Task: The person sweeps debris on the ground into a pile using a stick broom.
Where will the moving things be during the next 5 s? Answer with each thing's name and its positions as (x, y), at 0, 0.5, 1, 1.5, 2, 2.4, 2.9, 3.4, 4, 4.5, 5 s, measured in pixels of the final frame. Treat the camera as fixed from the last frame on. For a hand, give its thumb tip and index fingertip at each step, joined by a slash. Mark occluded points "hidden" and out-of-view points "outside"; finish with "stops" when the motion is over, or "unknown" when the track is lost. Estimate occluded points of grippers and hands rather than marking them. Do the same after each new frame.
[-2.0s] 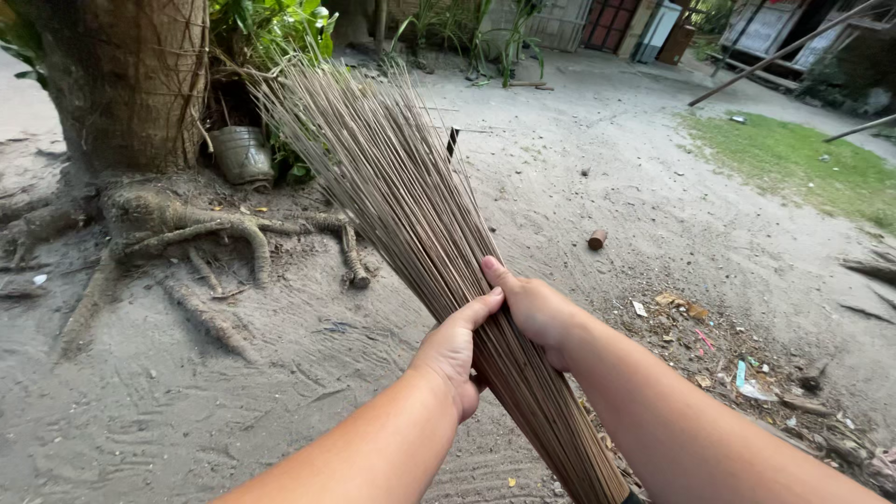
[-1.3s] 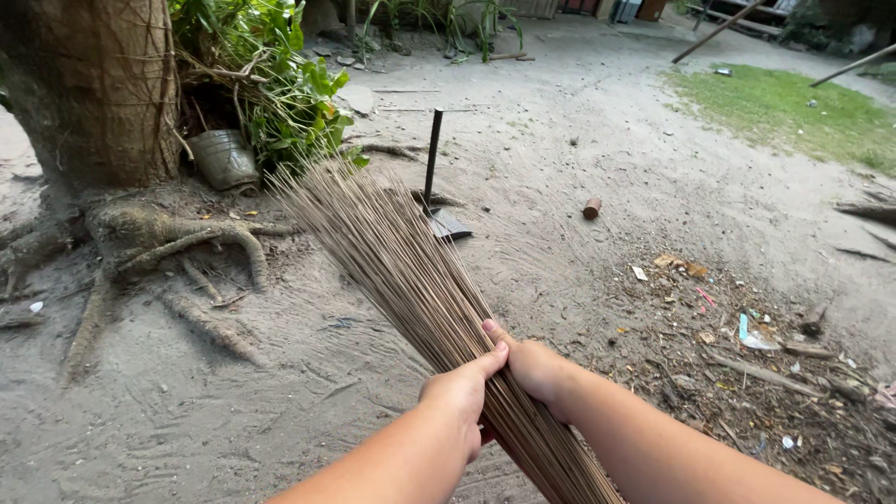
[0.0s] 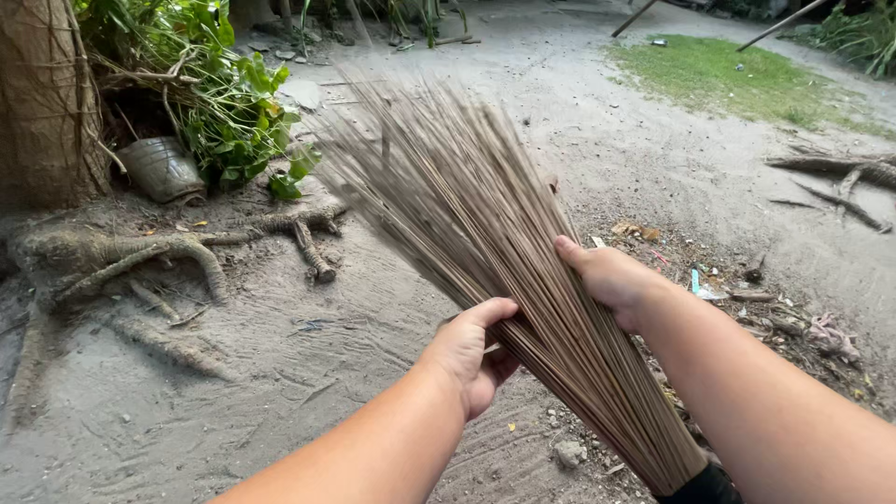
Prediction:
stick broom with black band: (539, 294) (499, 286) (512, 296) (585, 353) (484, 340) (476, 335) (520, 336) (489, 340) (453, 373) (511, 438) (731, 377)
left hand: (509, 303)/(514, 305) (511, 298)/(519, 298) (532, 310)/(533, 314) (547, 318)/(547, 325) (503, 310)/(506, 329) (462, 285)/(465, 307) (499, 314)/(469, 329) (491, 332)/(504, 341) (450, 358)/(455, 368) (500, 356)/(484, 381) (598, 349)/(579, 364)
right hand: (560, 241)/(543, 282) (536, 236)/(506, 279) (529, 272)/(552, 286) (659, 292)/(676, 313) (621, 362)/(605, 408) (592, 408)/(593, 472) (558, 388)/(560, 425) (538, 387)/(537, 402) (499, 389)/(504, 442) (498, 413)/(496, 441) (766, 372)/(746, 397)

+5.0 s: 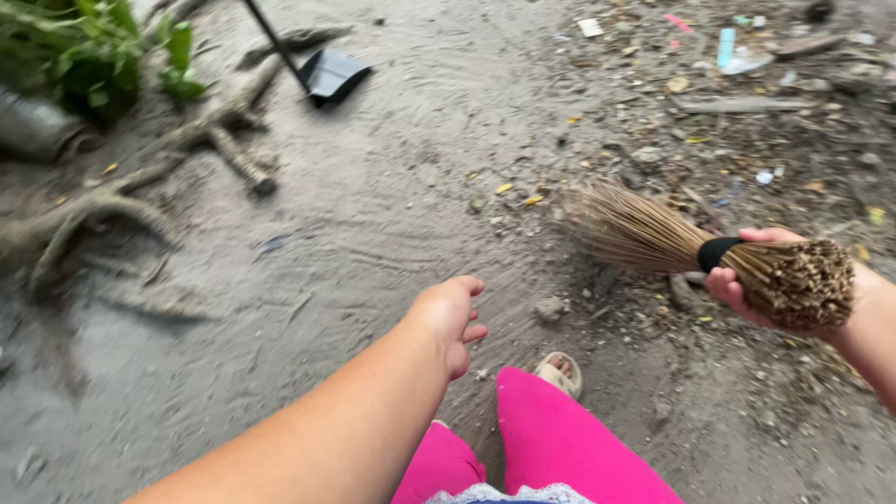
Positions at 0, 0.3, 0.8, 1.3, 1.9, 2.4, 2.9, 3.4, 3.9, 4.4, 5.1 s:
stick broom with black band: (693, 249) (747, 253) (755, 214) (461, 97) (547, 152) (536, 72) (367, 104) (606, 36) outside outside (502, 15)
left hand: (482, 284)/(475, 292) (566, 251)/(556, 258) (638, 170)/(635, 181) (414, 85)/(423, 95) (384, 116)/(392, 121) (424, 73)/(428, 82) (343, 77)/(353, 95) (438, 2)/(450, 22) outside outside outside
right hand: (742, 238)/(710, 271) (786, 284)/(742, 298) (772, 261)/(718, 263) (473, 100)/(459, 123) (576, 138)/(558, 163) (541, 72)/(529, 92) (373, 89)/(364, 108) (602, 35)/(589, 53) outside outside (525, 7)/(505, 23)

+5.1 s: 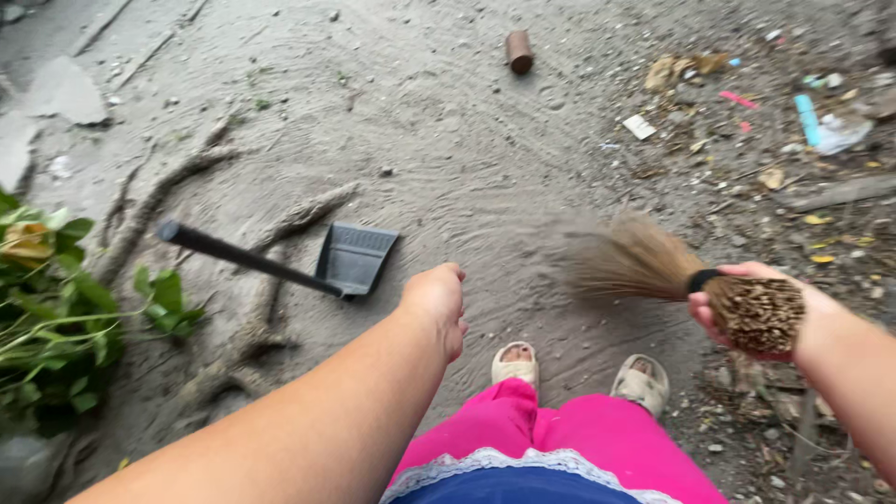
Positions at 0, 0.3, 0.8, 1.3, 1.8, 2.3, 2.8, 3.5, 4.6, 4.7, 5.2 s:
stick broom with black band: (679, 277) (793, 230) (461, 219) (707, 163) (834, 58) (585, 34) (832, 38) outside outside outside outside
left hand: (463, 270)/(464, 281) (489, 237)/(485, 248) (447, 224)/(455, 232) (544, 147)/(536, 165) (644, 51)/(633, 79) (564, 44)/(558, 65) outside outside outside outside outside
right hand: (719, 270)/(694, 294) (794, 231)/(759, 243) (473, 221)/(462, 246) (753, 151)/(726, 172) (837, 63)/(803, 75) (609, 24)/(587, 45) (829, 24)/(811, 38) outside outside outside outside

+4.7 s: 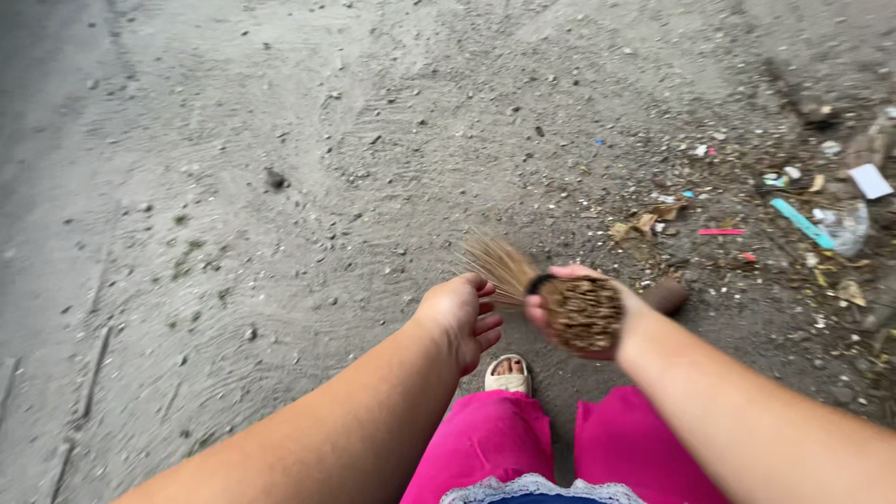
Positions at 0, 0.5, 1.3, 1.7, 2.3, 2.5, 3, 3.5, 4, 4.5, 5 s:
stick broom with black band: (532, 281) outside outside (680, 163) (777, 190) (806, 156) (571, 110) outside (804, 120) outside outside
left hand: (481, 281)/(496, 290) (666, 279)/(671, 291) (711, 249)/(719, 265) (615, 170)/(623, 184) (577, 120)/(585, 140) (594, 106)/(603, 126) (536, 119)/(541, 135) (712, 74)/(715, 95) (791, 66)/(790, 92) outside outside
right hand: (556, 268)/(539, 290) outside/(880, 316) outside (702, 164)/(681, 182) (807, 188)/(770, 201) (781, 148)/(754, 163) (591, 99)/(571, 117) outside/(884, 158) (841, 117)/(805, 138) outside outside

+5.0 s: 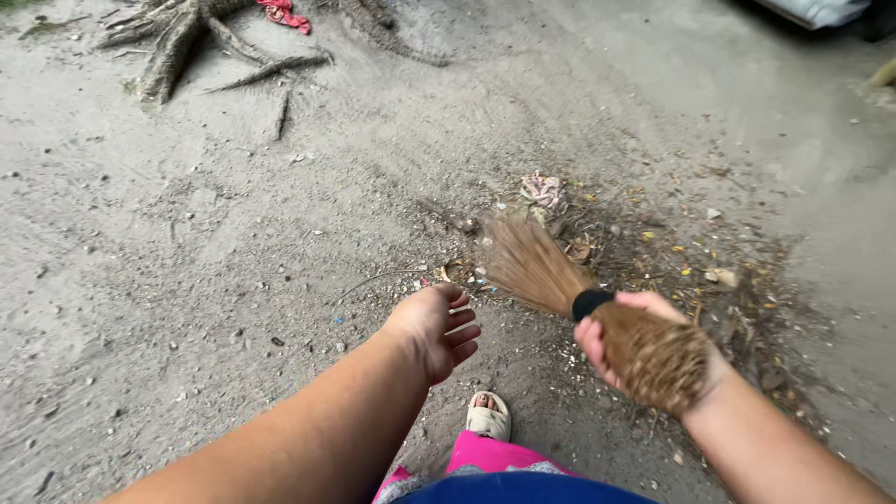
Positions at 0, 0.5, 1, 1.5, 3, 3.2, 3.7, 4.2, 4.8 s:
stick broom with black band: (574, 294) (554, 352) (534, 256) (539, 277) (530, 272) (535, 302) (626, 339) (549, 329) (419, 348)
left hand: (455, 291)/(470, 301) (455, 317)/(471, 326) (460, 168)/(470, 215) (597, 268)/(583, 292) (576, 293)/(575, 301) (565, 303)/(567, 315) (570, 314)/(567, 329) (542, 295)/(538, 309) (335, 275)/(350, 290)
right hand: (603, 304)/(577, 328) (586, 359)/(571, 383) (703, 423)/(628, 341) (564, 228)/(538, 271) (564, 247)/(533, 278) (556, 245)/(569, 258) (734, 214)/(738, 230) (618, 244)/(597, 269) (545, 427)/(539, 414)

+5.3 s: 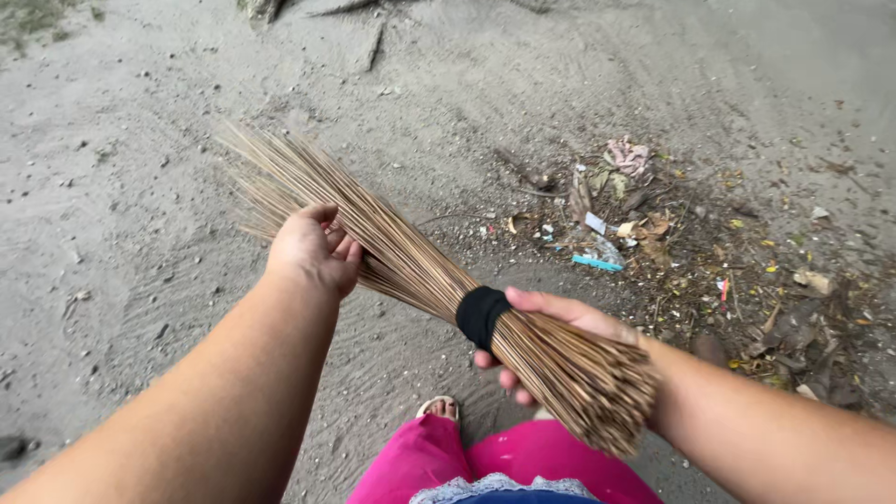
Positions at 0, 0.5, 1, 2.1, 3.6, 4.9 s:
stick broom with black band: (427, 280) (469, 257) (422, 184) (639, 163) (533, 78) (503, 23)
left hand: (328, 207)/(337, 213) (418, 258)/(424, 270) (409, 181)/(418, 181) (449, 133)/(456, 149) (467, 97)/(470, 113) (478, 14)/(481, 34)
right hand: (511, 296)/(479, 362) (493, 244)/(484, 287) (425, 177)/(406, 200) (640, 155)/(622, 165) (540, 68)/(528, 89) (518, 19)/(504, 34)

